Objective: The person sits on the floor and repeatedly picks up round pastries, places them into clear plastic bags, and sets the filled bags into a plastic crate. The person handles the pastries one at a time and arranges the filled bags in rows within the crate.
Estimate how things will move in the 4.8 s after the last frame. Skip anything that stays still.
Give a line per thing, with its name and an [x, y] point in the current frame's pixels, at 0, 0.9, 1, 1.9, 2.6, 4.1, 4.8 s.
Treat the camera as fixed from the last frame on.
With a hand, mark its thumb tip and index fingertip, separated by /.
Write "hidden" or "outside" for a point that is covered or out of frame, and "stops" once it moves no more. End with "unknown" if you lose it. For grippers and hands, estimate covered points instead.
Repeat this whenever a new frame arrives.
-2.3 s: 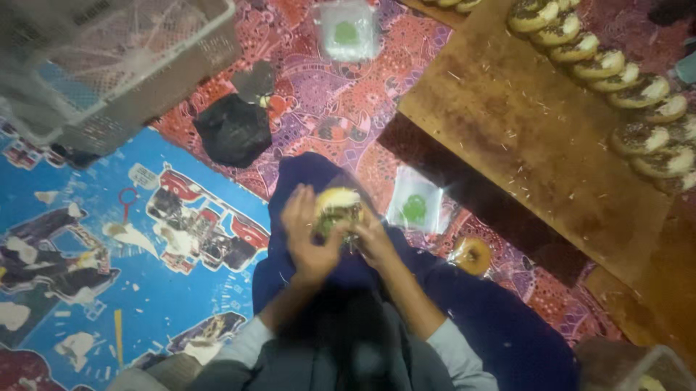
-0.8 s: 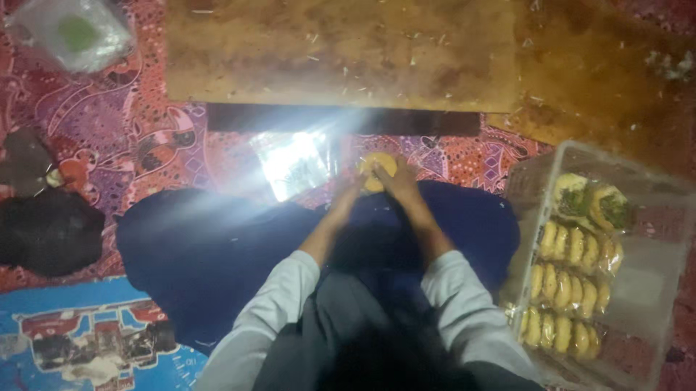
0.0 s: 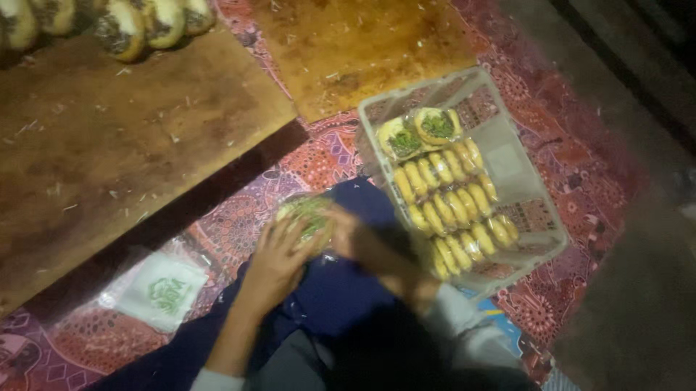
bagged sprinkle donut: [304, 220] [388, 156] [396, 150] hidden hidden hidden hidden
left hand: [302, 255]/[308, 230] [150, 291]/[140, 283] [145, 294]/[135, 286] [44, 348]/outside outside outside outside

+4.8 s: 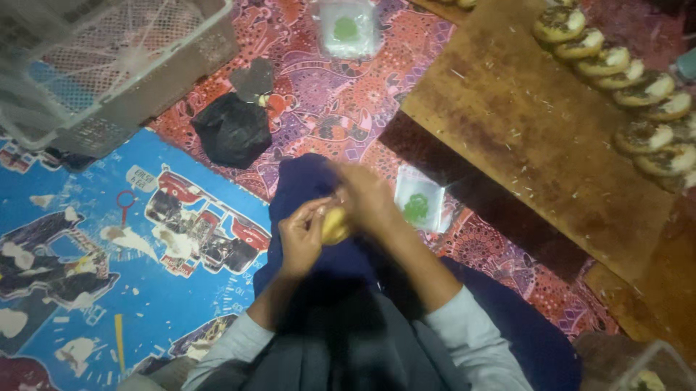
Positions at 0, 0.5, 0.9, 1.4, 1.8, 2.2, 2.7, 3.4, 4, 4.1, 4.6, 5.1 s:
chocolate and cheese donut: [335, 225] [329, 239] [346, 202] [335, 236] [337, 213] [439, 220] [470, 252] stops
chocolate and cheese donut: [559, 24] [559, 24] [559, 24] [559, 24] [559, 24] [559, 24] [559, 24] [559, 24] [554, 35] [554, 35] [438, 87] [395, 144]
clear plastic bag with green logo: [335, 222] [329, 234] [346, 202] [335, 234] [337, 213] [440, 220] [470, 252] stops
clear plastic bag with green logo: hidden hidden hidden hidden hidden hidden [434, 218] [482, 201] [403, 71] [406, 67] [444, 87] [394, 143]
left hand: [321, 210]/[327, 203] [326, 214]/[331, 208] [329, 213]/[323, 193] [314, 209]/[318, 209] [319, 210]/[314, 222] [417, 210]/[413, 195] [424, 203]/[425, 203] [475, 202]/[484, 189] [388, 55]/[400, 52] [384, 50]/[401, 48] [396, 70]/[419, 63] [398, 186]/[402, 165]
right hand: [349, 193]/[342, 164] [335, 214]/[331, 188] [358, 231]/[362, 199] [365, 202]/[356, 206] [374, 216]/[374, 219] [460, 217]/[458, 209] [466, 208]/[469, 207] [468, 200]/[476, 185] [533, 57]/[597, 7] [535, 51]/[591, 5] [441, 103]/[476, 74] [410, 161]/[411, 134]

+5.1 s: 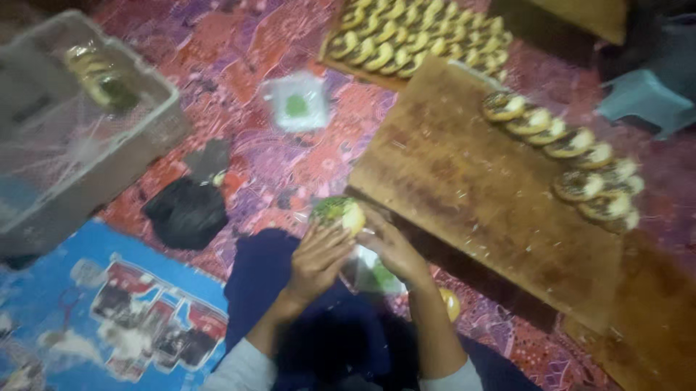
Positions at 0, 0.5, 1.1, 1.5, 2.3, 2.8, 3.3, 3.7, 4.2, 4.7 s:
chocolate and cheese donut: [447, 304] [447, 304] [447, 304] [447, 304] [447, 304] [447, 304] [447, 304] [447, 304] [445, 313] [457, 330]
chocolate and cheese donut: [339, 216] [244, 317] [251, 292] [273, 297] [264, 292] [273, 308] [280, 276] [396, 290] [457, 306] [473, 324]
clear plastic bag with green logo: [447, 304] [447, 304] [447, 304] [447, 304] [447, 304] [447, 304] [447, 304] [447, 304] [445, 313] [457, 330]
clear plastic bag with green logo: [337, 216] [247, 309] [254, 289] [279, 290] [266, 287] [274, 305] [280, 275] [395, 290] [457, 306] [473, 324]
left hand: [348, 257]/[349, 237] [249, 279]/[256, 271] [250, 283]/[255, 271] [263, 290]/[270, 278] [266, 291]/[273, 274] [251, 277]/[264, 274] [256, 292]/[258, 300] [369, 298]/[371, 299] [446, 285]/[447, 288] [445, 297]/[454, 293]
right hand: [353, 234]/[353, 206] [259, 295]/[254, 283] [301, 284]/[294, 267] [318, 249]/[317, 226] [326, 292]/[330, 257] [296, 273]/[286, 272] [316, 274]/[317, 277] [412, 275]/[405, 277] [463, 298]/[457, 297] [506, 326]/[486, 314]

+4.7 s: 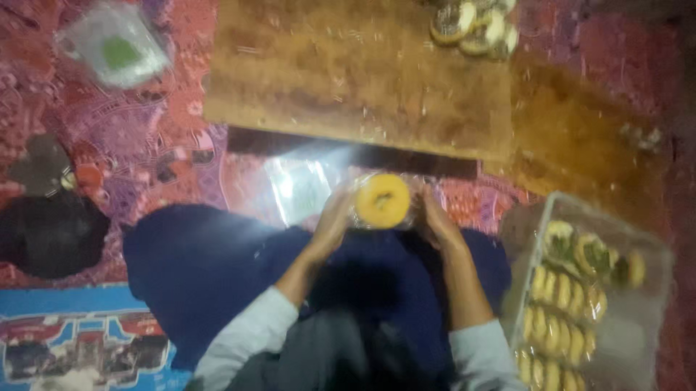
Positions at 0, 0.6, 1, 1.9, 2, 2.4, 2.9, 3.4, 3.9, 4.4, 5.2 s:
chocolate and cheese donut: [382, 210] [417, 244] [418, 227] hidden hidden hidden hidden hidden hidden hidden hidden
chocolate and cheese donut: [382, 200] [416, 222] [441, 217] [533, 269] [544, 276] stops
chocolate and cheese donut: outside outside outside outside outside outside outside outside outside [264, 61] [204, 247]
clear plastic bag with green logo: [382, 210] [417, 244] [418, 227] hidden hidden hidden hidden hidden hidden hidden hidden
clear plastic bag with green logo: [382, 200] [416, 222] [441, 217] [533, 269] [544, 276] stops
clear plastic bag with green logo: hidden hidden hidden hidden hidden [301, 190] [307, 170] [313, 66] [229, 15] [240, 50] [209, 247]
left hand: [352, 188]/[362, 180] [384, 198]/[401, 207] [417, 210]/[415, 209] [279, 179]/[278, 173] [279, 180]/[278, 173] [287, 177]/[289, 166] [287, 145]/[276, 128] [287, 90]/[293, 64] outside [187, 51]/[198, 35] [171, 264]/[180, 255]
right hand: [416, 185]/[399, 183] [437, 245]/[440, 218] [448, 226]/[452, 205] [541, 236]/[566, 226] [469, 207]/[484, 192] [310, 184]/[334, 160] [314, 161]/[312, 143] [287, 92]/[277, 55] outside [269, 85]/[280, 28] [210, 248]/[217, 229]

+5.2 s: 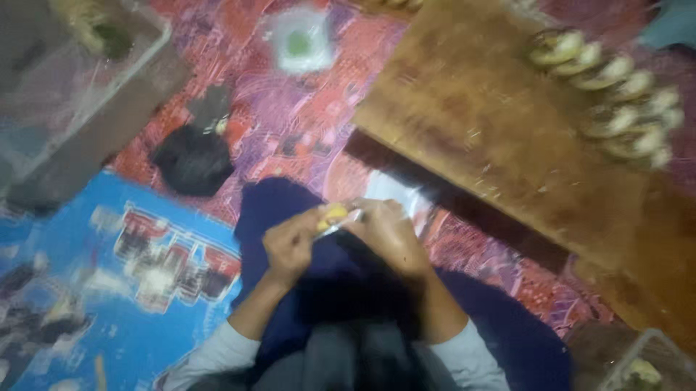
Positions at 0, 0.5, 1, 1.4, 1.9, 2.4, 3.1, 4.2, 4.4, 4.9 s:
chocolate and cheese donut: [333, 216] [282, 254] [306, 250] [310, 233] [293, 206] [376, 229] [445, 241] stops
chocolate and cheese donut: [609, 119] [609, 119] [609, 119] [609, 119] [609, 119] [609, 119] [609, 119] [609, 119] [627, 112] [499, 135]
clear plastic bag with green logo: [335, 218] [289, 245] [310, 243] [311, 226] [293, 204] [375, 229] [445, 241] stops
clear plastic bag with green logo: hidden hidden hidden hidden hidden hidden [418, 181] [501, 121] [501, 102] [512, 115]
left hand: [309, 217]/[318, 214] [261, 217]/[270, 213] [284, 229]/[292, 224] [268, 228]/[271, 215] [267, 229]/[268, 236] [367, 206]/[360, 207] [426, 166]/[426, 158] [492, 90]/[497, 90] [489, 72]/[510, 76] [472, 92]/[491, 83]
right hand: [341, 219]/[349, 207] [289, 230]/[294, 230] [336, 202]/[331, 182] [317, 240]/[316, 215] [333, 209]/[334, 216] [382, 208]/[384, 207] [417, 193]/[423, 178] [604, 133]/[623, 116] [616, 127]/[683, 87] [503, 157]/[547, 127]

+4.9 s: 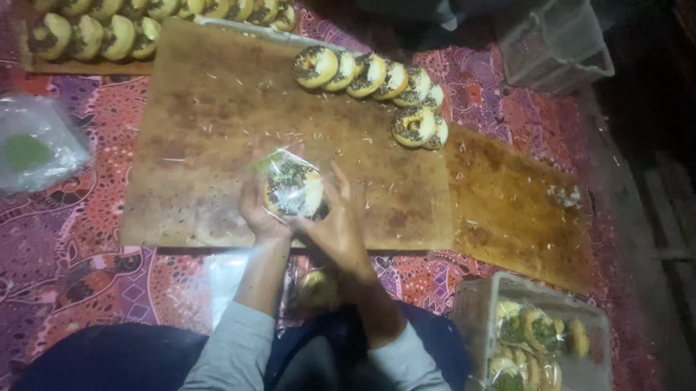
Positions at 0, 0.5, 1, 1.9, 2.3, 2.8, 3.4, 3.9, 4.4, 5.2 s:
chocolate and cheese donut: [296, 193] [238, 309] outside outside outside outside outside outside outside [339, 309]
clear plastic bag with green logo: [287, 182] [261, 232] outside outside outside outside outside outside outside [339, 309]
left hand: [240, 175]/[255, 156] [299, 276]/[264, 255] outside outside outside outside outside outside outside [256, 289]/[252, 275]
right hand: [298, 228]/[319, 184] [281, 255]/[304, 212] [208, 361]/[205, 326] outside outside outside outside outside [191, 386]/[191, 389] [275, 288]/[277, 277]

